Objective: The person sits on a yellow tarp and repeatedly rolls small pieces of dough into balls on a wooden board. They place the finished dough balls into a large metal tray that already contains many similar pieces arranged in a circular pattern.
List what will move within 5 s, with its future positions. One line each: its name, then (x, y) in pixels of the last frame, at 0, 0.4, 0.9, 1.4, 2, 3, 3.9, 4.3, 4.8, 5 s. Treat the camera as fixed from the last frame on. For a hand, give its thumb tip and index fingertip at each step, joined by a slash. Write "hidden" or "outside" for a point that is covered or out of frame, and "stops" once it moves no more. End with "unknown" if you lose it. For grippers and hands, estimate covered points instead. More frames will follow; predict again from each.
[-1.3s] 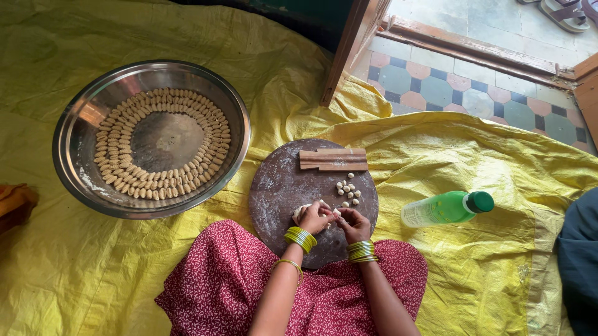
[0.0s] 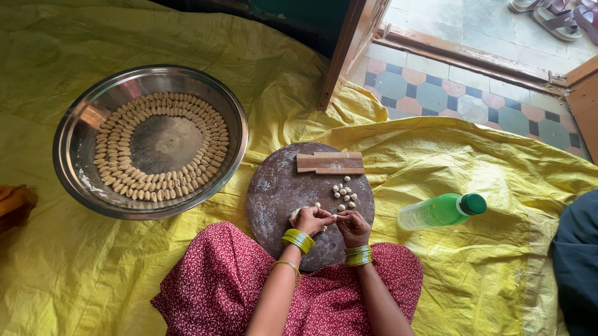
small dough ball: (334, 217) (333, 215) (332, 213) (333, 212) (327, 214) (329, 233) (326, 209) (323, 211) stops
left hand: (334, 218)/(330, 216) (335, 218)/(330, 214) (333, 213)/(330, 212) (335, 214)/(330, 214) (328, 219)/(326, 217) (328, 235)/(322, 231) (322, 207)/(323, 221) (317, 205)/(326, 210) (322, 223)/(320, 205) (319, 224)/(319, 209)
right hand: (337, 220)/(340, 219) (340, 219)/(345, 204) (336, 220)/(337, 210) (336, 217)/(338, 210) (344, 216)/(343, 204) (331, 235)/(329, 230) (326, 219)/(325, 211) (332, 208)/(331, 205) (320, 225)/(324, 216) (320, 220)/(324, 216)

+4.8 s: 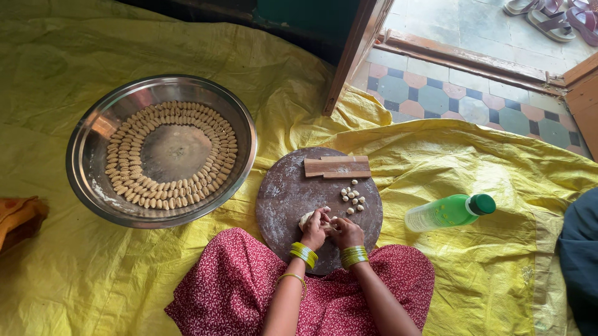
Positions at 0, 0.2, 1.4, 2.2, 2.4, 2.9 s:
small dough ball: (334, 219) (334, 219) (332, 181) stops
left hand: (331, 227)/(328, 210) (328, 229)/(327, 214) (323, 229)/(326, 216) (336, 225)/(337, 220) (352, 227)/(343, 224) (343, 220)/(340, 218)
right hand: (329, 229)/(333, 221) (329, 225)/(333, 221) (339, 224)/(328, 214) (350, 227)/(354, 220) (350, 227)/(352, 219) (349, 232)/(352, 217)

